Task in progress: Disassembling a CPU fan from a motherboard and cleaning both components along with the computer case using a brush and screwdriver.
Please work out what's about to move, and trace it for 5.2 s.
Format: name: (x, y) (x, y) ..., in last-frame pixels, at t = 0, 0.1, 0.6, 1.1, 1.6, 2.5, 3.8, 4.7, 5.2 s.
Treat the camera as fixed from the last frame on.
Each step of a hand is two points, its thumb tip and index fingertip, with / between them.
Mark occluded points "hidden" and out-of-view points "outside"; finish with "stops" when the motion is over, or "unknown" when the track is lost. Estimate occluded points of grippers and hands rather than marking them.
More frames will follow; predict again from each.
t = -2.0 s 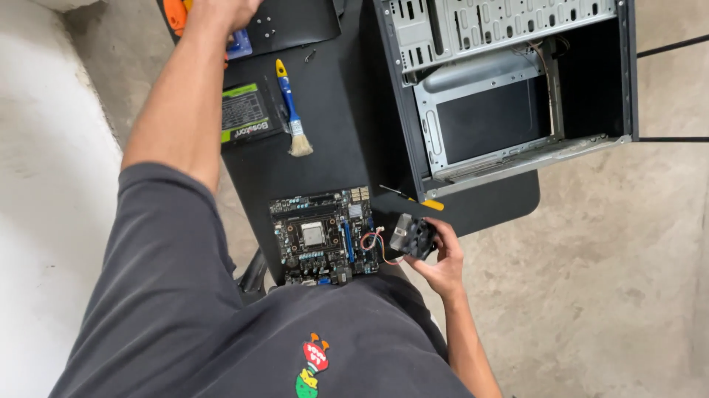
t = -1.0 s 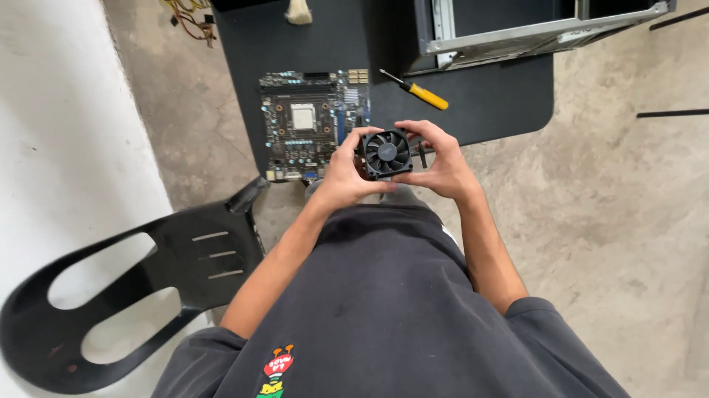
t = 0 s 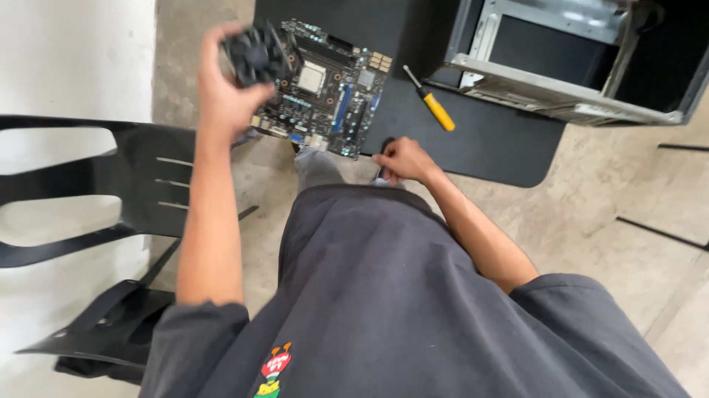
black CPU cooler fan with heatsink: (256, 56) (241, 2) outside outside stops
square silver CPU chip: (311, 77) (311, 77) (311, 77) (311, 77) (311, 77) (311, 77) (309, 97) outside hidden
left hand: (275, 86)/(243, 32) (258, 39)/outside (296, 3)/outside (297, 84)/(302, 58) (299, 88)/(307, 56) (296, 85)/(302, 55) (294, 99)/(304, 79) outside unknown
right hand: (375, 157)/(384, 168) (359, 171)/(370, 182) (348, 178)/(348, 179) (317, 100)/(325, 82) (323, 98)/(329, 93) (325, 72)/(328, 77) (318, 95)/(324, 81) outside unknown

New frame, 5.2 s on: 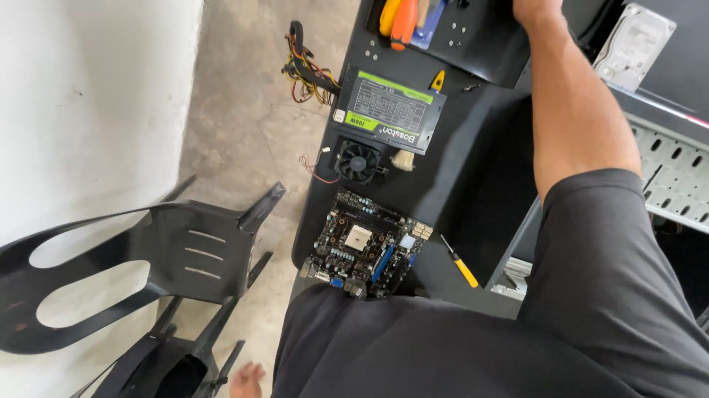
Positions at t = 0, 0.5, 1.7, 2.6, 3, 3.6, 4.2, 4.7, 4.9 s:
black motherboard: (367, 244) (367, 244) (388, 265) (392, 255) (389, 258) (392, 250) (348, 224) (378, 193) (546, 137)
yellow-handled screwdriver: (460, 263) (460, 263) (420, 262) (413, 252) (431, 283) (437, 297) (440, 303) (443, 284) (444, 276)
dark metal CPU cooler backplate: hidden hidden hidden hidden hidden hidden hidden (387, 259) (417, 277)

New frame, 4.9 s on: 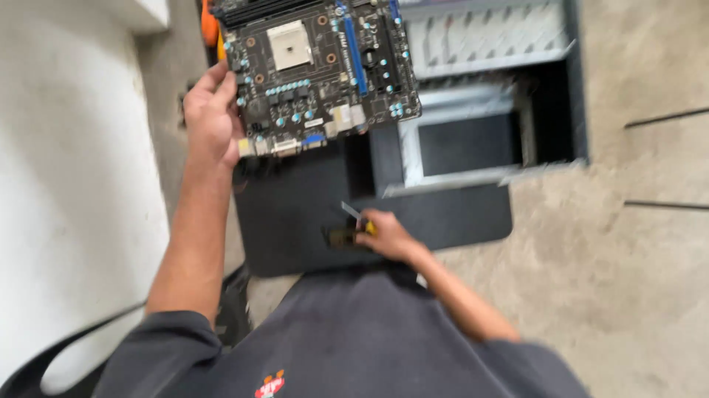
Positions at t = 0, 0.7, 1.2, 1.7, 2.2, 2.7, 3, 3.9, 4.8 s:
black CPU cooler fan with heatsink: (250, 169) (250, 169) (250, 169) (250, 169) (250, 169) (250, 169) (250, 169) (266, 193) (281, 229)
black motherboard: (316, 61) outside outside outside outside outside outside hidden hidden
yellow-handled screwdriver: (364, 222) (589, 222) (656, 195) (706, 134) outside outside (468, 72) (358, 228) (271, 212)
dark metal CPU cooler backplate: (345, 235) (536, 233) (593, 204) (642, 127) outside outside outside hidden hidden
left hand: (234, 77)/(234, 64) outside outside outside (377, 93)/(381, 91) (318, 297)/(317, 294) (272, 245)/(269, 236) (266, 212)/(249, 172) (286, 247)/(268, 215)
right hand: (358, 240)/(360, 230) (565, 230)/(558, 222) (631, 198)/(628, 192) (685, 129)/(682, 127) outside outside (455, 81)/(453, 85) (356, 239)/(357, 221) (274, 209)/(290, 211)

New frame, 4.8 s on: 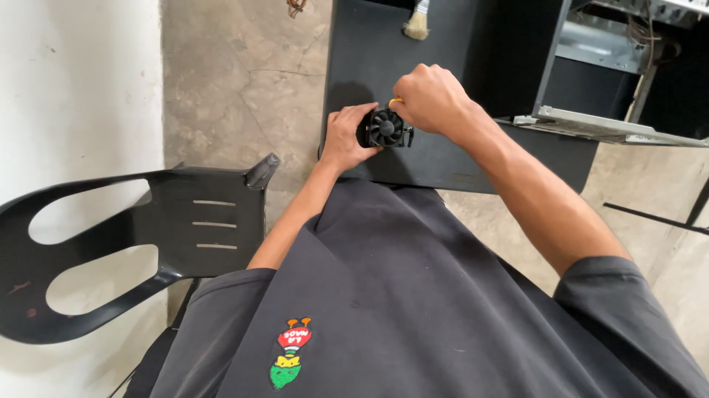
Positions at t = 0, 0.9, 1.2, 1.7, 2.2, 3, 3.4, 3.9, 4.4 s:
black CPU cooler fan with heatsink: (385, 127) (385, 127) (368, 131) (385, 129) (388, 130) (388, 132) (393, 116) stops
yellow-handled screwdriver: (395, 102) hidden hidden hidden hidden hidden (388, 92) (428, 90) (427, 91)
left hand: (380, 149)/(377, 106) (380, 148)/(377, 109) (379, 151)/(376, 109) (382, 148)/(374, 110) (385, 147)/(377, 108) (386, 146)/(380, 112) (392, 136)/(382, 95) stops
right hand: (400, 99)/(422, 107) (387, 97)/(402, 105) (386, 117)/(399, 128) (365, 100)/(404, 112) (377, 124)/(383, 93) (362, 105)/(401, 103) (393, 83)/(365, 71) (430, 94)/(446, 84) (429, 94)/(452, 91)

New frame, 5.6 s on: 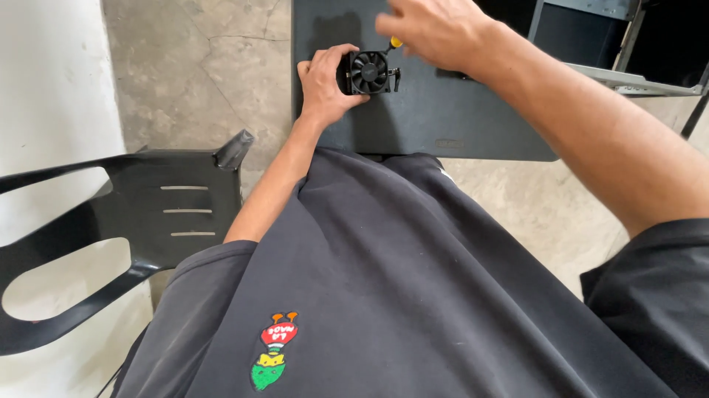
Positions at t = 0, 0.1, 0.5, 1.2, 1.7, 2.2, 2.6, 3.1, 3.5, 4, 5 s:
yellow-handled screwdriver: (395, 42) (396, 44) (396, 38) (400, 46) (405, 39) (391, 44) (381, 79) (374, 82) (371, 78) (372, 84) (367, 84)
right hand: (409, 41)/(398, 25) (380, 33)/(433, 30) (393, 20)/(415, 22) (399, 36)/(428, 42) (415, 27)/(420, 15) (404, 44)/(399, 36) (380, 79)/(408, 78) (373, 75)/(407, 81) (373, 68)/(406, 80) (375, 80)/(405, 84) (360, 93)/(397, 90)

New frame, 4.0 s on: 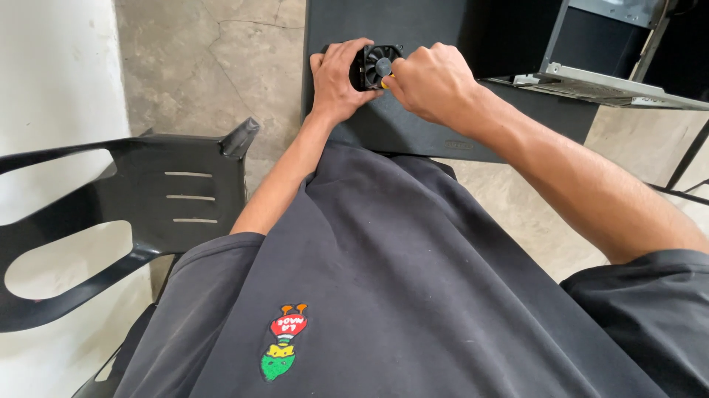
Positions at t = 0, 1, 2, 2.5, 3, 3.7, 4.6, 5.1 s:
yellow-handled screwdriver: (385, 83) (380, 83) (379, 82) (427, 63) (426, 78) (418, 80) (421, 80) hidden
left hand: (384, 94)/(371, 46) (388, 90)/(372, 46) (391, 90)/(372, 46) (385, 93)/(371, 45) (385, 90)/(372, 45) (385, 93)/(373, 46) (390, 90)/(386, 46) (393, 90)/(388, 47)
right hand: (388, 79)/(419, 85) (373, 92)/(410, 91) (380, 70)/(399, 79) (440, 55)/(449, 60) (435, 73)/(448, 75) (399, 95)/(446, 90) (427, 70)/(430, 86) (415, 81)/(439, 87)

